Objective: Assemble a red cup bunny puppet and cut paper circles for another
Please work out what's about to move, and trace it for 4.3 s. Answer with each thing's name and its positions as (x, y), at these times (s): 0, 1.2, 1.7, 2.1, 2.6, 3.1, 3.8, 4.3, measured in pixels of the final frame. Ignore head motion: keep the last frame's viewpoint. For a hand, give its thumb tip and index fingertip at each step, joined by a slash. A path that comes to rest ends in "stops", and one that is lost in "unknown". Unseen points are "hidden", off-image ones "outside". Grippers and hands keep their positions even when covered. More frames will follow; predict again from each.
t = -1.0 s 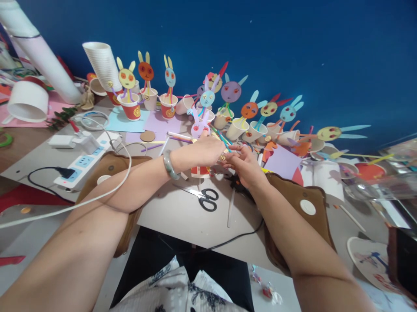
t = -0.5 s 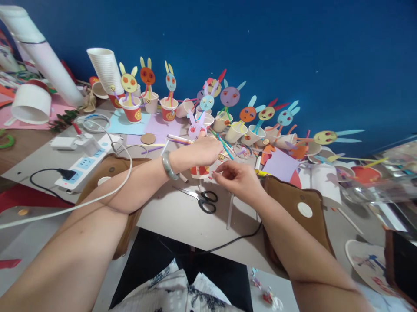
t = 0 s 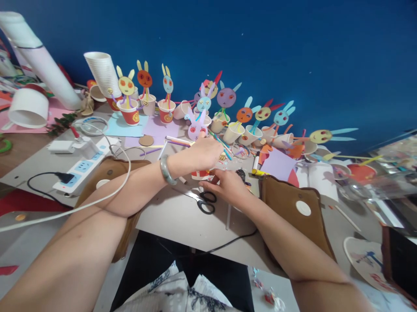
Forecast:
red cup bunny puppet with purple head: (199, 147) (261, 125) (268, 113) (273, 103) (281, 90) (240, 82) (221, 83) (237, 76)
left hand: (215, 154)/(212, 160) (254, 178)/(252, 181) (241, 181)/(236, 184) (236, 179)/(231, 185) (236, 183)/(231, 186) (240, 189)/(234, 185) (263, 199)/(242, 184) (262, 198)/(242, 185)
right hand: (200, 182)/(207, 181) (241, 145)/(243, 141) unknown

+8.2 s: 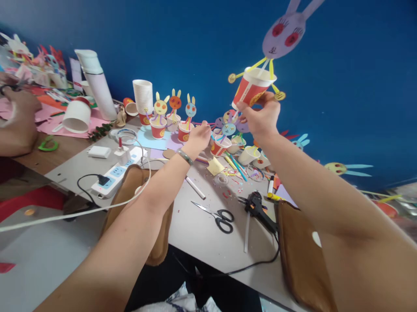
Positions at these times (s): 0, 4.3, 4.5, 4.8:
red cup bunny puppet with purple head: (257, 81) (219, 123) stops
right hand: (235, 103)/(247, 95) (219, 125)/(221, 117) unknown

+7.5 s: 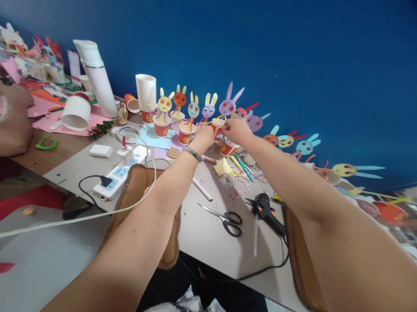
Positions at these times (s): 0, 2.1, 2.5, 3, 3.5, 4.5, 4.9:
left hand: (210, 135)/(210, 132) outside/(324, 283) (268, 264)/(261, 249) (236, 216)/(233, 218) (230, 192)/(222, 193) (224, 186)/(221, 186) (216, 179)/(214, 178)
right hand: (224, 131)/(223, 129) (260, 276)/(249, 251) (283, 283)/(260, 264) (257, 214)/(249, 204) (269, 210)/(265, 202) (305, 279)/(311, 290) (300, 294)/(310, 298)

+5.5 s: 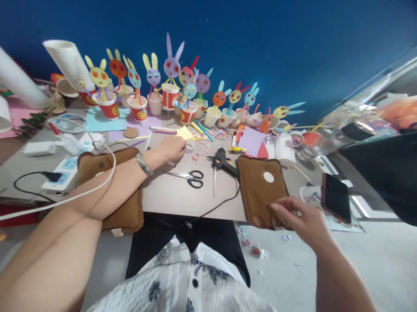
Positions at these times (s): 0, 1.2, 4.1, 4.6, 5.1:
black-handled scissors: (189, 177) (192, 171) (188, 154) stops
purple paper sheet: (251, 141) (250, 141) hidden (265, 129) (259, 134)
left hand: (181, 150)/(181, 152) (189, 171)/(186, 171) (185, 154)/(184, 156) (180, 141)/(177, 143) (182, 144)/(181, 142)
right hand: (269, 205)/(274, 209) (247, 139)/(264, 137) unknown

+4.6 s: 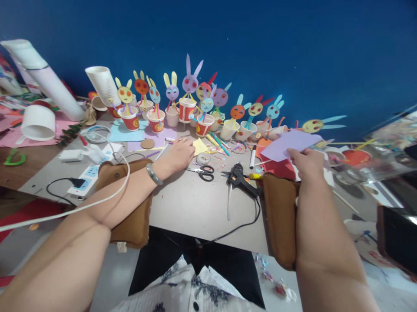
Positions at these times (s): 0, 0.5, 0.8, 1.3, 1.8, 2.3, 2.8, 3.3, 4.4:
purple paper sheet: (290, 145) (283, 151) (279, 155) (276, 162) stops
small yellow paper piece: (199, 146) (202, 147) (201, 144) (214, 145) (216, 177) (221, 171) (215, 158) (210, 153) (204, 192)
left hand: (193, 154)/(190, 156) (195, 157)/(194, 155) (196, 152)/(194, 155) (201, 151)/(199, 153) (212, 177)/(213, 176) (209, 170)/(210, 168) (212, 161)/(206, 163) (206, 156)/(200, 159) (199, 196)/(194, 200)

